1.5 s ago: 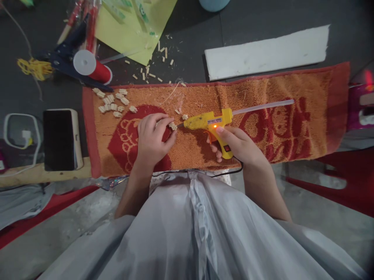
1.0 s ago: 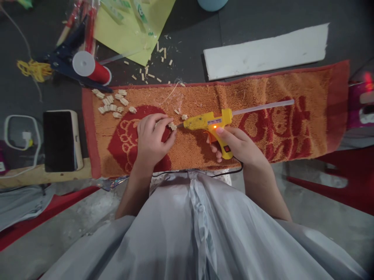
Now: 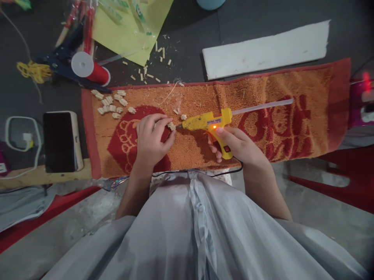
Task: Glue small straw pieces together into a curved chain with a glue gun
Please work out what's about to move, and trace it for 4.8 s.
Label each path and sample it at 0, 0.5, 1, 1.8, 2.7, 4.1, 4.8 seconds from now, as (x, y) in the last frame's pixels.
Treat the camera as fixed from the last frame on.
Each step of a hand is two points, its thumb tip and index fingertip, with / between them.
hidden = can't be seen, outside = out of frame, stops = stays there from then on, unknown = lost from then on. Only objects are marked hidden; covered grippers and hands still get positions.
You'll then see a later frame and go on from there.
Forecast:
yellow hot glue gun: (213, 122) (212, 122) (226, 120) (236, 105) stops
small straw bundle: (183, 117) (183, 117) (183, 117) (183, 117) (184, 117) (178, 125) (178, 125)
right hand: (214, 128)/(214, 145) (213, 127)/(214, 144) (226, 127)/(216, 140) (236, 123)/(255, 98) (188, 119)/(183, 119) (181, 124)/(179, 128) (181, 123)/(178, 127)

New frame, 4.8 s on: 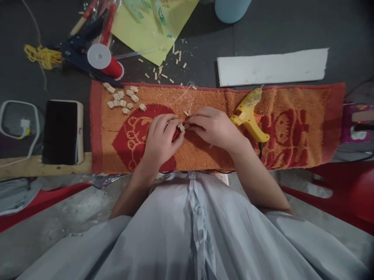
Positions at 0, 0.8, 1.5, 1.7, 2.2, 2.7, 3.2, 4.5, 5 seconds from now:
curved chain of glued straw pieces: (180, 126) (180, 126) (170, 113) (176, 115) (175, 118) (166, 114) (155, 113) (165, 108) (168, 110)
small straw bundle: (186, 126) (186, 126) (181, 111) (188, 115) (202, 128) (194, 126) (185, 122) (190, 116) (195, 120)
left hand: (180, 131)/(183, 123) (180, 130)/(182, 122) (176, 119)/(175, 109) (181, 123)/(179, 107) (195, 142)/(165, 107) (182, 154)/(119, 85) (170, 131)/(133, 83) (184, 118)/(170, 119) (190, 123)/(176, 123)
right hand: (191, 124)/(187, 128) (191, 124)/(185, 124) (181, 115)/(180, 114) (189, 121)/(186, 117) (201, 134)/(195, 128) (194, 131)/(189, 127) (182, 135)/(180, 115) (189, 126)/(189, 111) (193, 127)/(193, 118)

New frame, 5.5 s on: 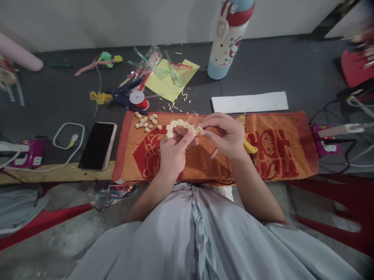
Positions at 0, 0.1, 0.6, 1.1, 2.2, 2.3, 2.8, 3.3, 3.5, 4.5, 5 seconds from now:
left hand: (197, 131)/(187, 134) (197, 131)/(187, 134) (197, 131)/(187, 134) (197, 132)/(188, 135) (200, 136)/(187, 137) (200, 136)/(187, 138) (199, 136)/(187, 139) (198, 137)/(187, 137) (196, 136)/(186, 136) (196, 138)/(190, 135) (195, 138)/(189, 141)

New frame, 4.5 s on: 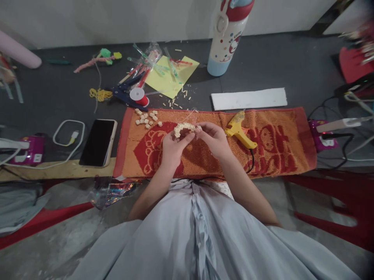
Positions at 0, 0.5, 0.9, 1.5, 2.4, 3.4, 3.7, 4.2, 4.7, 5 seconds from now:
curved chain of glued straw pieces: (185, 126) (187, 124) (187, 123) (179, 132) (179, 132) stops
small straw bundle: (195, 128) (196, 130) (197, 128) (188, 135) (187, 133) hidden hidden (191, 131) stops
small straw bundle: (138, 122) (138, 122) (138, 122) (138, 122) (135, 124) (182, 137) (188, 139) (195, 132) stops
left hand: (197, 133)/(190, 130) (195, 132)/(189, 137) (189, 147)/(185, 151) (146, 134)/(149, 133) (138, 127)/(139, 125) (179, 141)/(181, 134) (182, 143)/(180, 132) (169, 135)/(171, 133) stops
right hand: (195, 129)/(193, 128) (196, 129)/(196, 128) (195, 127)/(196, 128) (185, 135)/(186, 135) (185, 132)/(186, 130) (180, 141)/(180, 137) (190, 140)/(188, 138) (197, 134)/(193, 132) stops

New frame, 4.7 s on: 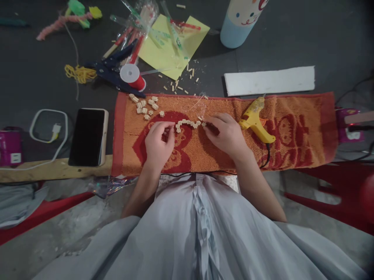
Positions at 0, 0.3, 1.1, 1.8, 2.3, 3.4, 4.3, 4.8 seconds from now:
left hand: (172, 128)/(175, 126) (172, 129)/(175, 126) (172, 129)/(175, 126) (172, 130)/(176, 127) (173, 131)/(176, 127) (173, 131)/(176, 126) (180, 133)/(180, 120) (179, 132)/(180, 121)

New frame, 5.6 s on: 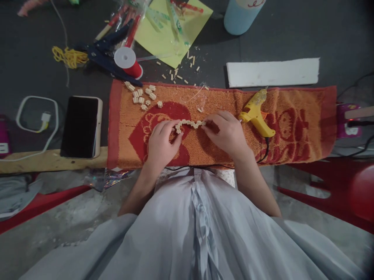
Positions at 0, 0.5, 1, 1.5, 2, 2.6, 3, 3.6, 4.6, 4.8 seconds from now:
left hand: (178, 133)/(180, 122) (181, 132)/(182, 120) (186, 126)/(189, 119) (186, 125)/(189, 120) stops

